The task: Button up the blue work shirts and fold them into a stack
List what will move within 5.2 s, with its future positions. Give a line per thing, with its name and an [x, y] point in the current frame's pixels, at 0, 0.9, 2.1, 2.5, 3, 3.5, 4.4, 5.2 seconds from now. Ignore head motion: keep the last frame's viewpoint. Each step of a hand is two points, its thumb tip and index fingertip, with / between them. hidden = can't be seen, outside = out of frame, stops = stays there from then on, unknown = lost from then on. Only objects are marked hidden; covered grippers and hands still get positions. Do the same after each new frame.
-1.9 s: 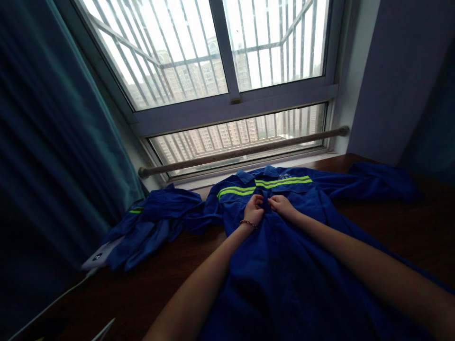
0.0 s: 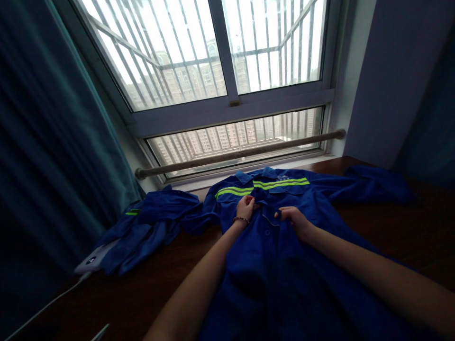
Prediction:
left hand: [256, 201]/[255, 200] [268, 215]/[267, 208] [252, 205]/[251, 199] [251, 206]/[250, 196] [269, 241]/[273, 241] [252, 225]/[255, 216] [267, 230]/[263, 227] unknown
right hand: [282, 220]/[275, 217] [292, 195]/[287, 186] [281, 197]/[277, 193] [279, 203]/[271, 196] [285, 204]/[279, 195] [282, 207]/[275, 198] [275, 221]/[266, 215] [267, 223]/[262, 226]

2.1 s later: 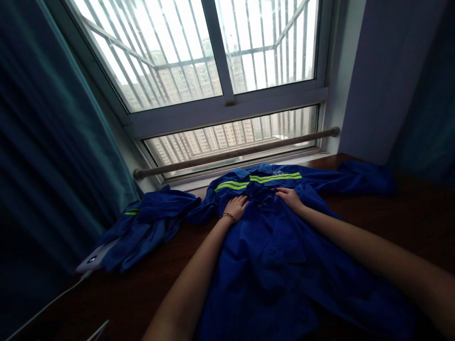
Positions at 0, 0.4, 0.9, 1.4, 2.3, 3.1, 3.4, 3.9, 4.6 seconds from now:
left hand: [249, 202]/[249, 197] [248, 202]/[247, 193] [265, 235]/[269, 235] [249, 221]/[251, 212] [263, 225]/[259, 222] unknown
right hand: [277, 194]/[273, 190] [274, 199]/[267, 193] [280, 200]/[274, 191] [277, 202]/[271, 194] [270, 215]/[262, 211] [263, 218]/[258, 221] [263, 219]/[260, 221] [263, 220]/[263, 220] [260, 220]/[263, 217]

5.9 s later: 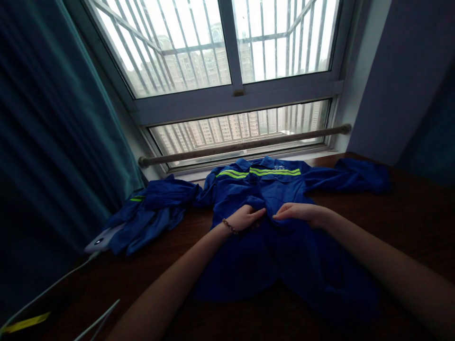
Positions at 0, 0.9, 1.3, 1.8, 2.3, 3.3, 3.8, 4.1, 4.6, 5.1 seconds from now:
left hand: [266, 212]/[263, 220] [282, 238]/[291, 220] [291, 265]/[302, 259] [311, 261]/[314, 268] [270, 273]/[273, 275] [258, 225]/[255, 224] [263, 218]/[258, 216] [264, 216]/[258, 217] [263, 224]/[257, 217] [260, 221]/[256, 217]
right hand: [273, 215]/[277, 224] [274, 215]/[269, 202] [284, 214]/[279, 204] [277, 208]/[279, 210] [290, 214]/[297, 212] [269, 228]/[261, 227] unknown

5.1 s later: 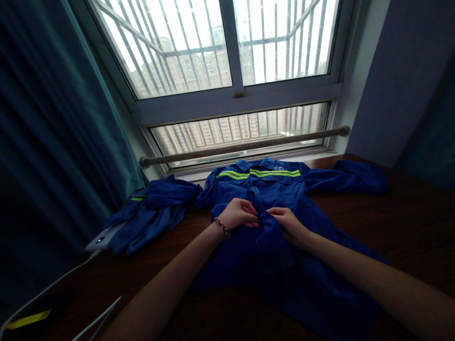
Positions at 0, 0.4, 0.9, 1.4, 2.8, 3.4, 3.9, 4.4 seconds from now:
left hand: [260, 221]/[257, 216] [263, 222]/[260, 218] [267, 218]/[261, 217] [265, 217]/[258, 214] [254, 212]/[250, 206] [270, 239]/[263, 238] [269, 240]/[269, 231] [274, 246]/[273, 238]
right hand: [266, 217]/[263, 215] [264, 220]/[265, 218] [265, 222]/[264, 221] [264, 216]/[266, 216] [256, 237]/[257, 232] [272, 226]/[269, 225] [272, 208]/[276, 205] [274, 205]/[277, 203]

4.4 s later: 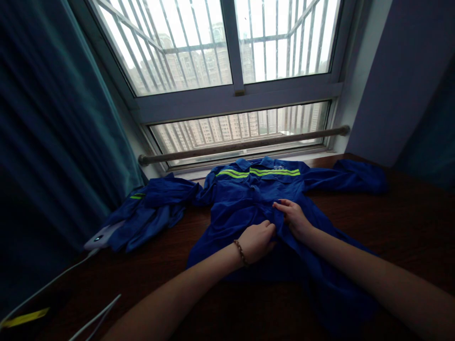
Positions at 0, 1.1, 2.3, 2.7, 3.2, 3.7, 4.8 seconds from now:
left hand: [274, 245]/[273, 236] [263, 221]/[258, 219] [262, 221]/[256, 217] [262, 214]/[258, 216] [267, 212]/[259, 216] [266, 217]/[258, 215] [263, 224]/[260, 215]
right hand: [274, 204]/[277, 202] [267, 211]/[264, 212] [266, 217]/[260, 218] [267, 217]/[261, 217] [264, 220]/[262, 217] [264, 216]/[264, 213] [266, 217]/[272, 212]

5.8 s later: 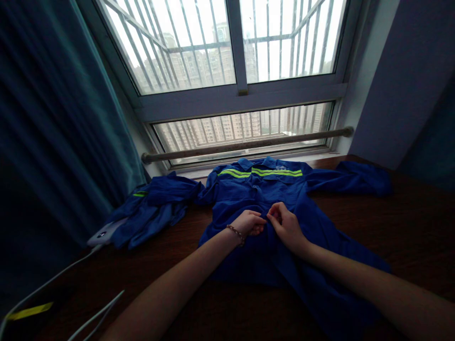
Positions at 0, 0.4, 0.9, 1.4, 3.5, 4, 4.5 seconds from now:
blue work shirt with neon stripes: [268, 216] [268, 216] [267, 215] [268, 219] hidden hidden [299, 252]
left hand: [268, 223]/[263, 223] [271, 223]/[265, 224] [271, 220]/[263, 226] [252, 240]/[248, 219] unknown
right hand: [271, 215]/[270, 214] [269, 214]/[271, 213] [264, 215]/[266, 217] [299, 239]/[289, 218] unknown

